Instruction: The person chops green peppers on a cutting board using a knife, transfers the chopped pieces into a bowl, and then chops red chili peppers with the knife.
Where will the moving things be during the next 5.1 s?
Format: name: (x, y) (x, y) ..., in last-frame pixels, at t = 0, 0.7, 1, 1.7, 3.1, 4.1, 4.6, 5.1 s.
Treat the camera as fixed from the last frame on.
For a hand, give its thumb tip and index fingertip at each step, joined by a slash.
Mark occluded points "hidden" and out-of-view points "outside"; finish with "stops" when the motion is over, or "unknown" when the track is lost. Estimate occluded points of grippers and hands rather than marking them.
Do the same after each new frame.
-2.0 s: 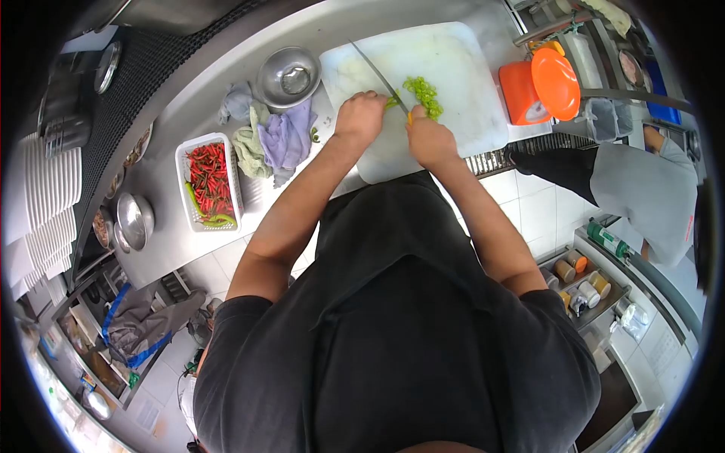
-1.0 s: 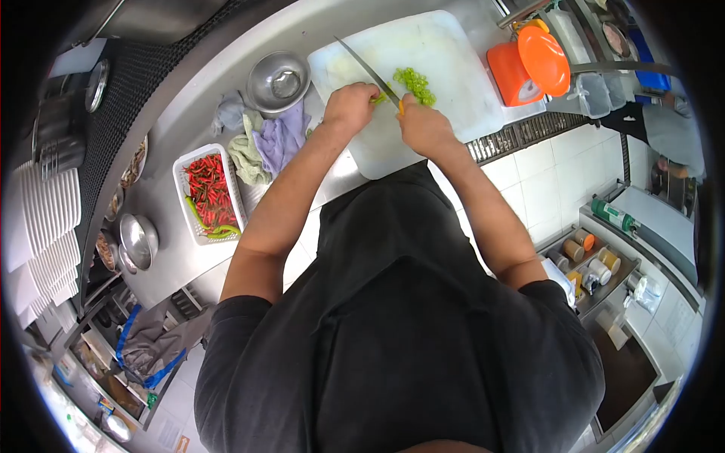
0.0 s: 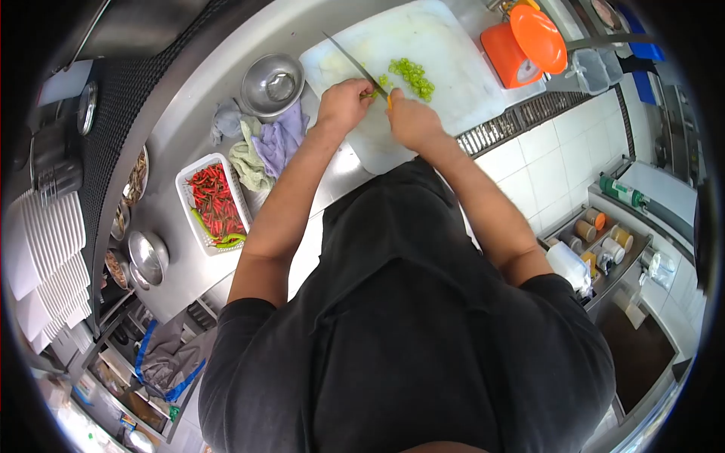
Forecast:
chef's knife with orange handle: (365, 72) (362, 73) (365, 80) (369, 84) (364, 85) (366, 89) (363, 87) (358, 83)
bunch of green pepper strips: (372, 94) (366, 97) (365, 107) stops
left hand: (369, 100)/(367, 91) (369, 101)/(365, 90) (360, 120)/(355, 104) (361, 113)/(360, 97) stops
right hand: (390, 112)/(398, 106) (389, 113)/(398, 105) (395, 123)/(404, 117) (396, 125)/(407, 116) (396, 132)/(397, 120) (386, 130)/(396, 121) (388, 134)/(395, 125) (385, 128)/(393, 116)

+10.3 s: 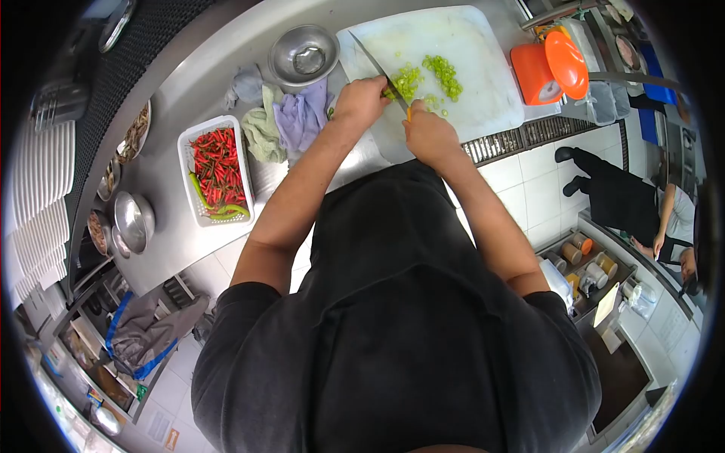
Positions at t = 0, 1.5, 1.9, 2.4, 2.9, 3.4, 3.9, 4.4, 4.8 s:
chef's knife with orange handle: (386, 77) (382, 77) (387, 82) (437, 73) (432, 79) (430, 85) (428, 99) (487, 132) (448, 113)
pile of chopped green pepper: (443, 76) (443, 76) (443, 76) (438, 80) (440, 77) (458, 80) stops
left hand: (387, 101)/(382, 92) (383, 100)/(379, 95) (381, 102)/(376, 97) (380, 104)/(370, 99) (383, 92)/(368, 84) (456, 97)/(432, 51) (471, 63)/(463, 32) (470, 90)/(463, 55) (465, 88)/(462, 67)
right hand: (405, 123)/(417, 116) (405, 122)/(416, 116) (407, 125)/(419, 118) (445, 117)/(459, 118) (447, 124)/(459, 123) (457, 128)/(473, 116) (458, 139)/(471, 132) (485, 171)/(475, 180) (444, 144)/(440, 156)

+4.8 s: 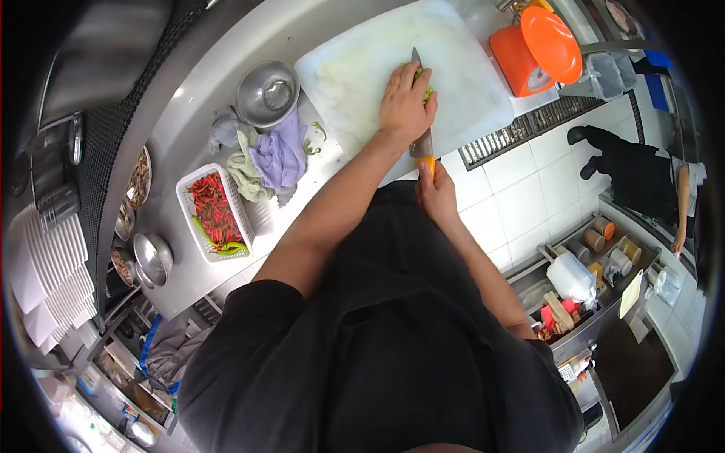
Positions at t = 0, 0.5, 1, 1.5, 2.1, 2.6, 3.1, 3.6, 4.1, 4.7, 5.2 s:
chef's knife with orange handle: (423, 127) (392, 118) (336, 107) (415, 125) (306, 131) (390, 67) (380, 58) (382, 53) (381, 49) stops
pile of chopped green pepper: (423, 87) (386, 81) (285, 85) (275, 93) stops
whole long green chili pepper: (202, 230) (202, 230) (202, 230) (202, 230) (202, 230) (202, 230) (202, 230) (202, 230) (202, 230) (202, 225) (199, 245)
left hand: (437, 96)/(429, 72) (390, 74)/(390, 66) (271, 70)/(270, 73) (393, 83)/(385, 65) (242, 78)/(234, 73) (264, 181)/(248, 175) (267, 196)/(247, 190) (202, 243)/(190, 241) (206, 263)/(204, 255) (207, 234)/(207, 237) (206, 245)/(208, 250)
right hand: (421, 162)/(420, 175) (393, 159)/(400, 173) (366, 152)/(382, 153) (424, 168)/(426, 178) (338, 158)/(357, 167) (413, 103)/(428, 99) (405, 100)/(419, 90) (405, 97)/(422, 91) (406, 93)/(422, 88) (408, 91)/(423, 90) (410, 87)/(424, 83)

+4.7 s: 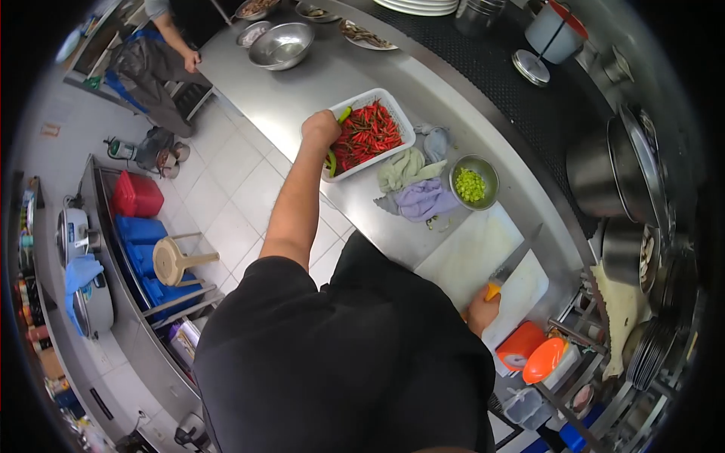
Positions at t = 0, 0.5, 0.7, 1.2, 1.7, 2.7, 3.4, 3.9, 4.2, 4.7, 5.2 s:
whole long green chili pepper: (342, 117) (331, 119) (336, 121) (186, 172) (170, 187) (161, 203) (179, 175) (312, 146) (332, 153) (199, 156) (189, 179)
left hand: (336, 125)/(328, 122) (335, 130)/(324, 130) (340, 136)/(329, 130) (200, 159)/(191, 162) (183, 169)/(181, 177) (167, 185)/(169, 182) (185, 171)/(186, 164) (315, 154)/(312, 150) (328, 161)/(321, 159) (204, 168)/(187, 158) (192, 191)/(187, 186)

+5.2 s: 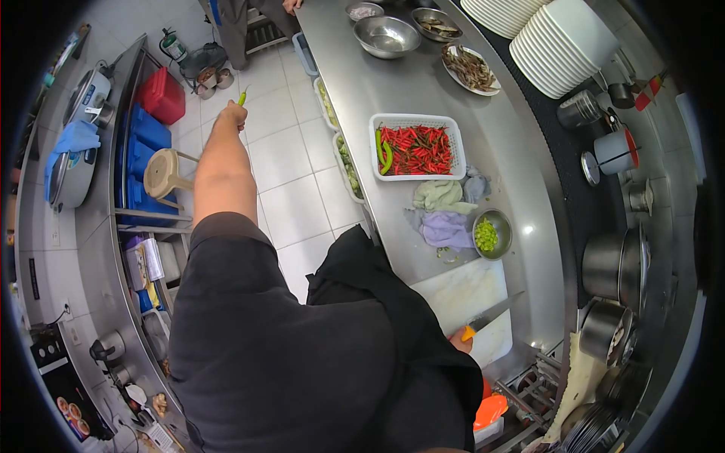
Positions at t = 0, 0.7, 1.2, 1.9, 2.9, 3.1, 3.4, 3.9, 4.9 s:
whole long green chili pepper: (241, 101) (237, 95) (241, 95) (242, 93) (236, 97) (238, 98) (238, 97) (242, 100) (304, 109)
left hand: (239, 114)/(235, 107) (234, 107)/(227, 99) (238, 109)/(231, 99) (236, 105)/(229, 92) (233, 110)/(231, 102) (235, 112)/(233, 105) (233, 110)/(227, 98) (240, 113)/(233, 103) (310, 115)/(310, 111)

